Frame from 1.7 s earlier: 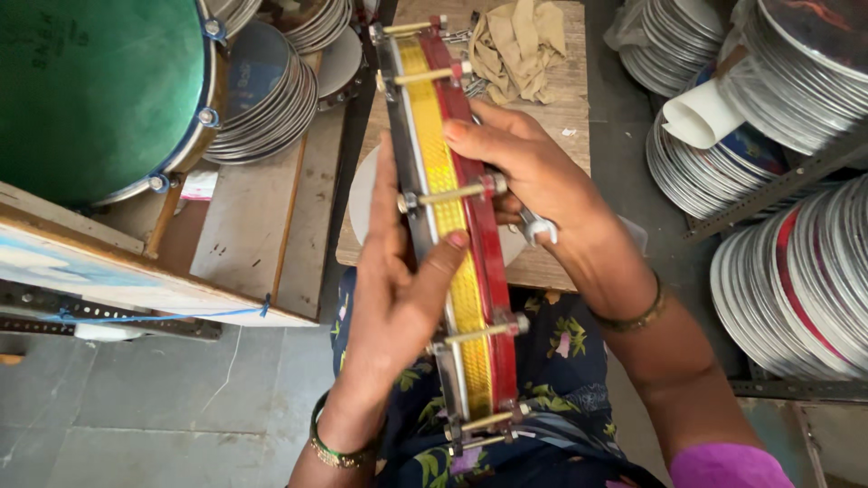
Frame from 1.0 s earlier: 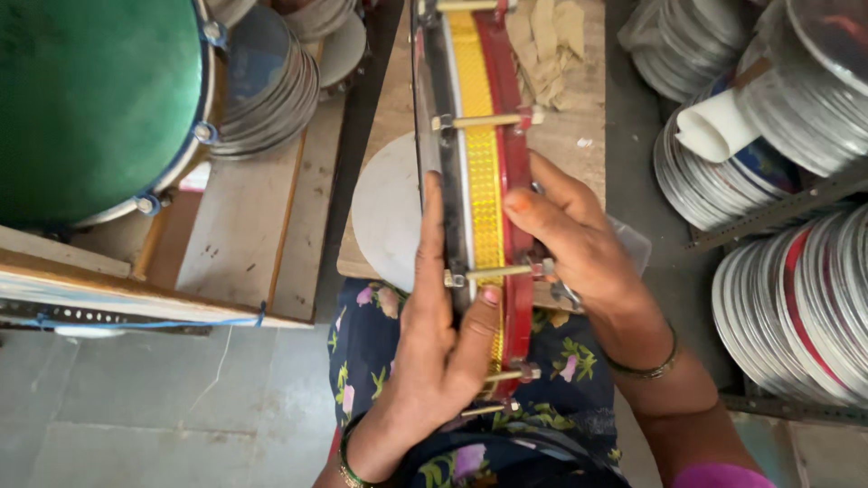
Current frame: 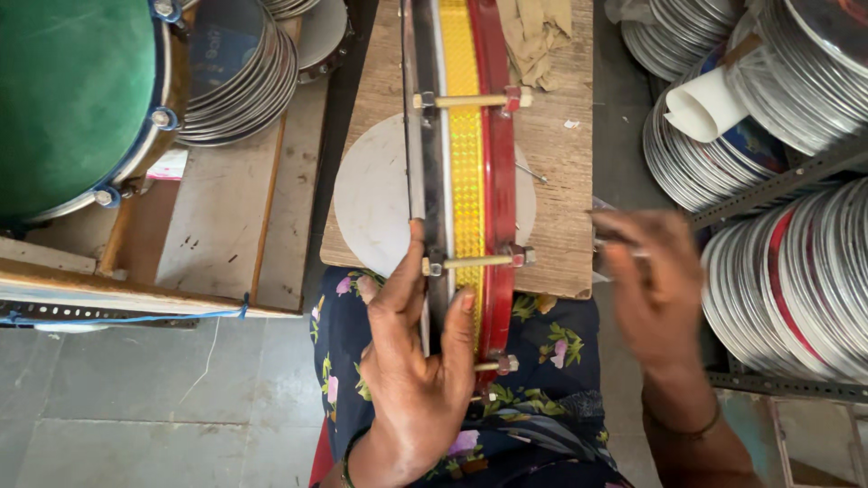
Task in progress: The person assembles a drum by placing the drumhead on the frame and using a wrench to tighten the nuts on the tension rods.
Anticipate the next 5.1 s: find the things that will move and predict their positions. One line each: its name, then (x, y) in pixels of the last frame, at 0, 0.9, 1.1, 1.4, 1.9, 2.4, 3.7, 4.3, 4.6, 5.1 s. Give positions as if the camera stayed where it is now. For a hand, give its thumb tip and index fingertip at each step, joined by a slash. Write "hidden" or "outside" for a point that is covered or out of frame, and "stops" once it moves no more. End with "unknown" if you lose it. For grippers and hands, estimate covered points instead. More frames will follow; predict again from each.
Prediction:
large silver open-ended wrench: (627, 249) (624, 304) (585, 181) (656, 269) (616, 221) (647, 313) (660, 326) (546, 173) (542, 238) (569, 309)
left hand: (460, 297)/(404, 253) (462, 317)/(409, 269) (459, 311)/(410, 265) (457, 311)/(407, 270) (459, 308)/(411, 266) (460, 307)/(410, 260) (463, 315)/(414, 262) (457, 297)/(407, 249) stops
right hand: (612, 241)/(604, 220) (643, 309)/(678, 300) (620, 89)/(614, 82) (736, 245)/(734, 221) (630, 181)/(633, 158) (712, 342)/(746, 310) (696, 359)/(753, 341) (555, 95)/(533, 109) (534, 191)/(499, 201) (570, 385)/(577, 359)

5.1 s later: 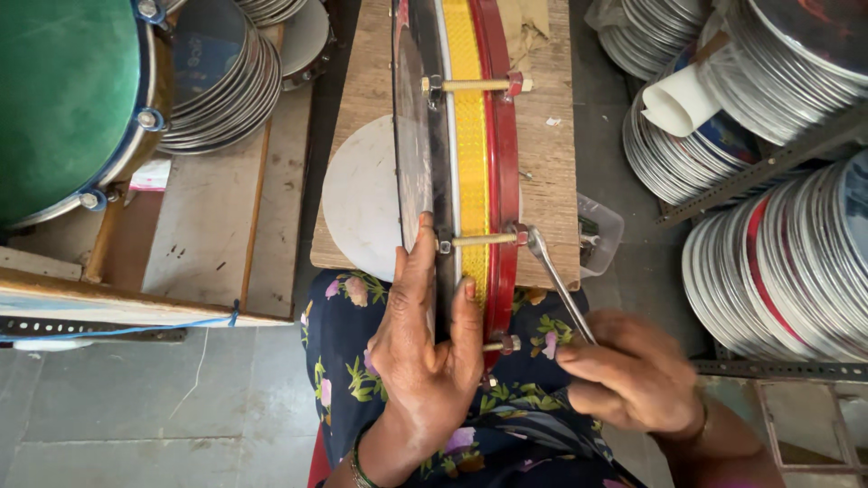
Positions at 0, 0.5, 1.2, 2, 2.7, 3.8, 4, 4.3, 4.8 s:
large silver open-ended wrench: (564, 296) (534, 152) (596, 266) (541, 288) (523, 220) (518, 246) (536, 296) (597, 276) (530, 149)
left hand: (459, 284)/(415, 230) (448, 278)/(405, 231) (463, 279)/(422, 226) (448, 271)/(405, 217) (443, 273)/(397, 219) (446, 282)/(397, 230) (445, 283)/(400, 231) (452, 294)/(409, 240) (445, 272)/(401, 218)
right hand: (567, 369)/(574, 343) (528, 50)/(540, 35) (606, 284)/(656, 266) (541, 350)/(563, 339) (517, 222)/(516, 207) (531, 255)/(532, 239) (534, 345)/(565, 337) (671, 250)/(666, 258) (512, 37)/(527, 20)

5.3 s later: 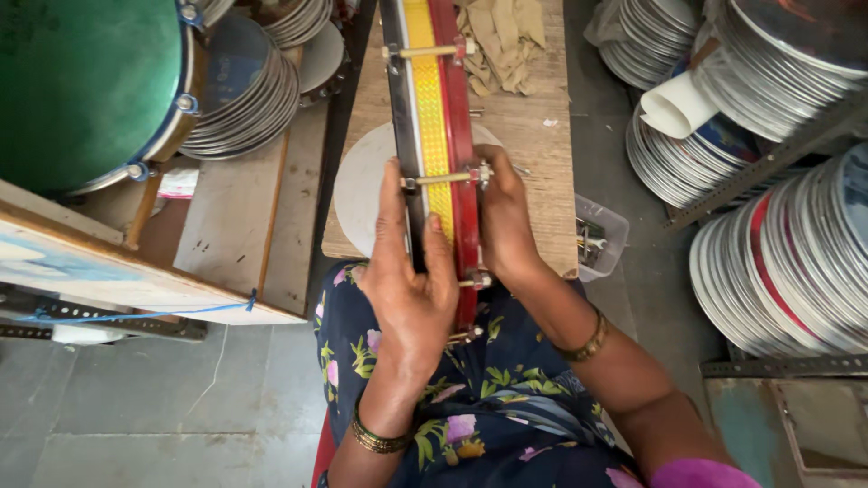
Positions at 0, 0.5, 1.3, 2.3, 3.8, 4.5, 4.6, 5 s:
red and yellow drum: (434, 142) (449, 156) (453, 167) (447, 166) (451, 182) (454, 165) stops
large silver open-ended wrench: (486, 176) (505, 215) (577, 282) (660, 180) (645, 298) (601, 305) (627, 298) (614, 232)
left hand: (431, 222)/(388, 166) (469, 210)/(454, 195) (490, 229)/(474, 215) (476, 234)/(469, 220) (504, 275)/(484, 255) (520, 261)/(504, 238) (522, 264)/(506, 240) (511, 246)/(495, 220)
right hand: (476, 169)/(461, 154) (506, 233)/(496, 233) (598, 306)/(598, 279) (754, 158)/(723, 144) (616, 309)/(758, 365) (591, 371)/(607, 364) (605, 347)/(627, 329) (634, 245)/(627, 226)

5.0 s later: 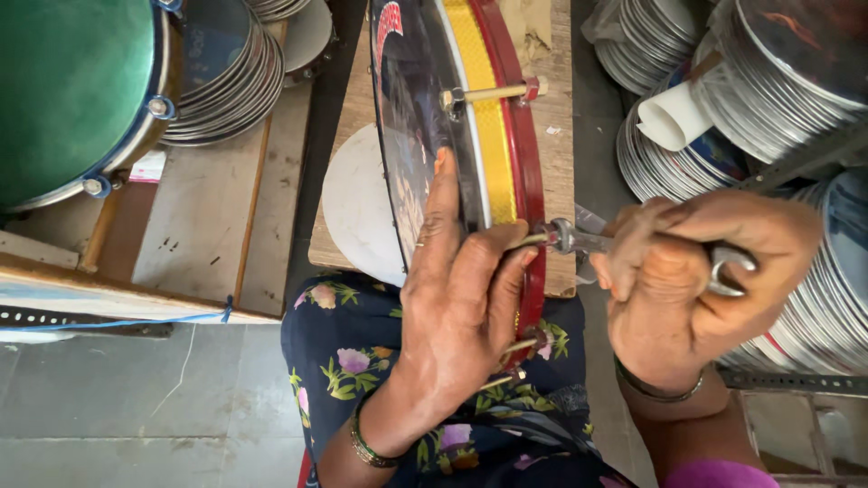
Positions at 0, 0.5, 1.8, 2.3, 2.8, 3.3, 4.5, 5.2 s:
red and yellow drum: (464, 169) (464, 203) (474, 221) (473, 219) (462, 218) (463, 218) (461, 225) (454, 223)
large silver open-ended wrench: (637, 251) (611, 356) (629, 359) (596, 215) (527, 279) (566, 335) (588, 193) (513, 271)
left hand: (524, 258)/(509, 230) (482, 232)/(417, 141) (490, 342)/(434, 281) (484, 344)/(434, 279) (469, 315)/(465, 249) (469, 311)/(507, 265) (479, 326)/(512, 269) (459, 307)/(491, 251)
right hand: (660, 267)/(651, 245) (618, 371)/(657, 370) (626, 405)/(662, 419) (607, 142)/(607, 134) (505, 246)/(482, 223) (566, 363)/(595, 342) (572, 34)/(578, 56) (529, 278)/(512, 255)

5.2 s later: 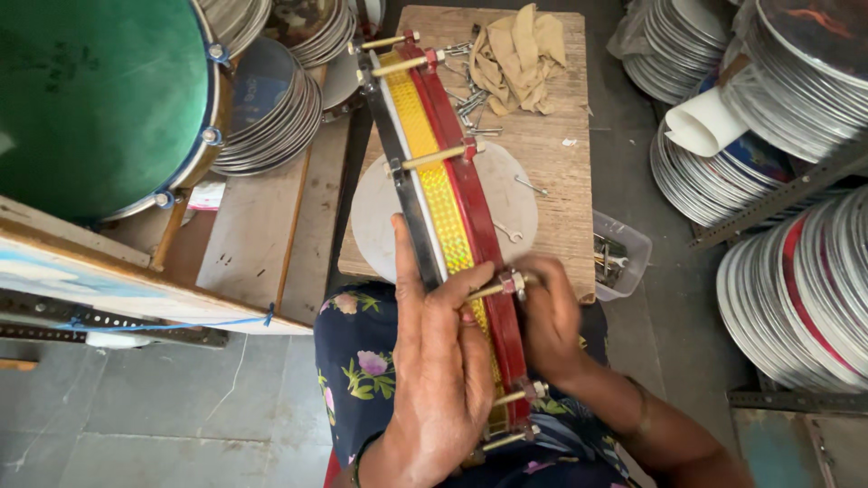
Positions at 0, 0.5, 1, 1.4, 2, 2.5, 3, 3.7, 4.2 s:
red and yellow drum: (448, 237) (452, 239) (474, 235) (468, 229) (451, 230) (449, 199) (458, 234) (460, 230) (457, 236)
large silver open-ended wrench: (522, 281) (574, 345) (659, 348) (598, 221) (521, 263) (560, 292) (604, 301) (551, 323) (541, 300)
left hand: (457, 315)/(481, 262) (470, 326)/(502, 273) (524, 345)/(540, 310) (504, 342)/(526, 297) (470, 302)/(486, 243) (473, 273)/(489, 208) (491, 339)/(517, 275) (493, 345)/(518, 306) (477, 342)/(488, 286)
right hand: (538, 287)/(521, 265) (611, 377)/(654, 356) (663, 349)/(675, 334) (640, 88)/(620, 95) (481, 192)/(462, 182) (558, 355)/(596, 321) (600, 298)/(655, 288) (491, 231)/(470, 213) (526, 278)/(527, 267)

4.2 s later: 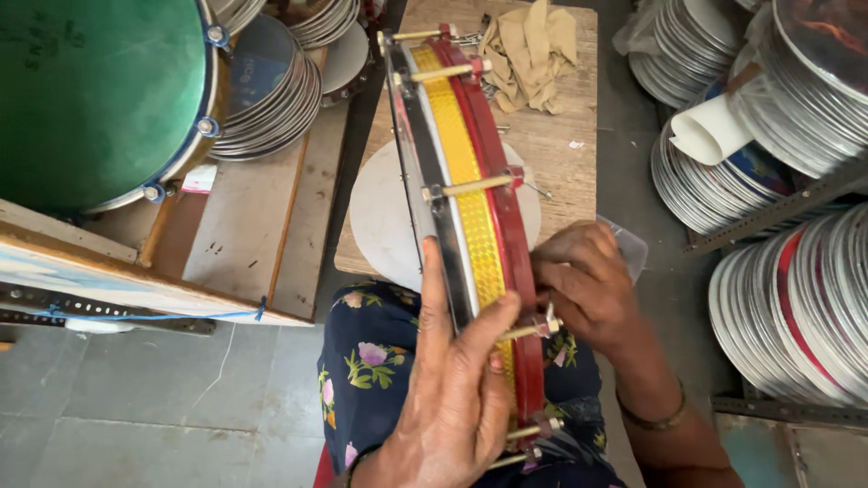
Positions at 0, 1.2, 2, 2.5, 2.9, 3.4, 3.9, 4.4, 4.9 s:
red and yellow drum: (472, 244) (479, 246) (466, 246) (477, 239) (466, 253) (473, 180) (493, 199) stops
large silver open-ended wrench: (551, 309) (554, 342) (549, 345) (599, 205) (525, 86) (563, 74) (579, 137) (571, 240) (735, 259)
left hand: (487, 355)/(503, 300) (484, 370)/(498, 319) (487, 378)/(504, 358) (492, 372)/(478, 328) (457, 172)/(373, 73) (471, 205)/(429, 64) (525, 265)/(516, 245) (516, 263)/(506, 266) (514, 266)/(507, 268)
right hand: (536, 286)/(537, 274) (488, 318)/(493, 255) (483, 333)/(486, 300) (585, 217)/(564, 212) (520, 91)/(497, 93) (553, 73)/(527, 82) (581, 145)/(549, 138) (557, 241)/(559, 225) (689, 244)/(694, 235)

